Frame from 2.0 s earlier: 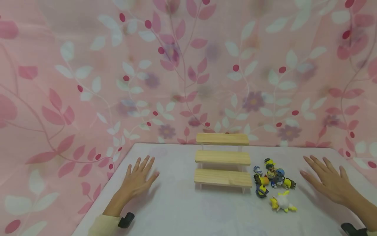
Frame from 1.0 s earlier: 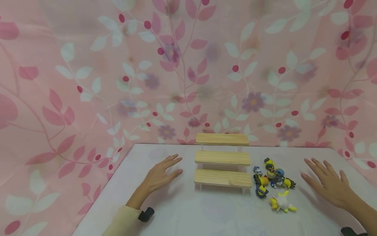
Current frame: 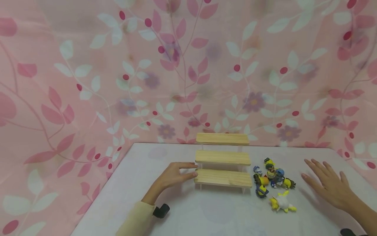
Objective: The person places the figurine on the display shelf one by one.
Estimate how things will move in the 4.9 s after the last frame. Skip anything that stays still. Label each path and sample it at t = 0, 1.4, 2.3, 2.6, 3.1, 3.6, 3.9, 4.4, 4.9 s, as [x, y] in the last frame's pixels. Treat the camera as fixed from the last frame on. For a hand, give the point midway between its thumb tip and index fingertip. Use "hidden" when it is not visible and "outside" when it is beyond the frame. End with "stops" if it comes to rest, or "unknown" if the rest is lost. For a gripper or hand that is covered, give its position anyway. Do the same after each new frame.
white and yellow Pikachu figurine: [282, 203] [282, 203] [282, 203] [281, 202] [278, 196] stops
right hand: [305, 168] [286, 186] [286, 206] [285, 206] [283, 204] [278, 202] [278, 201] [281, 202] [284, 201]

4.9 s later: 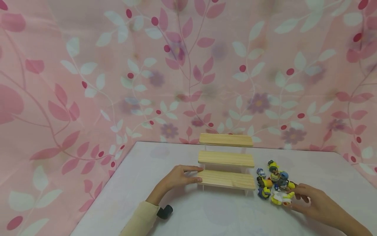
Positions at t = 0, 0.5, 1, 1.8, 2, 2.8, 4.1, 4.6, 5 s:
white and yellow Pikachu figurine: [281, 198] [284, 198] [285, 195] [276, 185] [273, 183] [252, 178] [225, 171] [216, 171] [212, 172]
right hand: [288, 205] [292, 204] [294, 198] [284, 188] [279, 187] [257, 180] [229, 172] [219, 173] [215, 174]

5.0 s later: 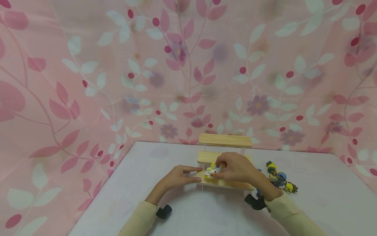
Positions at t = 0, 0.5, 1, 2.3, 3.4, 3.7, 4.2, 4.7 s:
right hand: [215, 174] [210, 172] [205, 171] [223, 171] [244, 179] [250, 182] [258, 187] [261, 190]

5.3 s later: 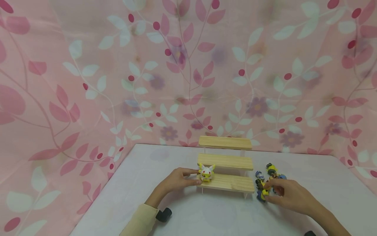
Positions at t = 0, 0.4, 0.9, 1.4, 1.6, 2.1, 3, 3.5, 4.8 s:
yellow figurine with dark blue cape: [263, 195] [263, 195] [264, 195] [266, 192] [265, 190] [262, 186] [252, 178] [240, 176] [224, 176]
right hand: [263, 196] [265, 198] [266, 198] [267, 193] [267, 193] [264, 188] [253, 180] [241, 178] [223, 178]

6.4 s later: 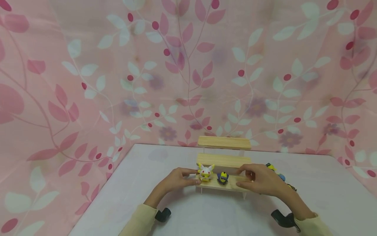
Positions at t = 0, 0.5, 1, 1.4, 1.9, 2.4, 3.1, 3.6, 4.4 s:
right hand: [237, 181] [244, 183] [254, 185] [258, 186] [262, 188] [265, 190] [268, 190] [267, 192] [263, 192]

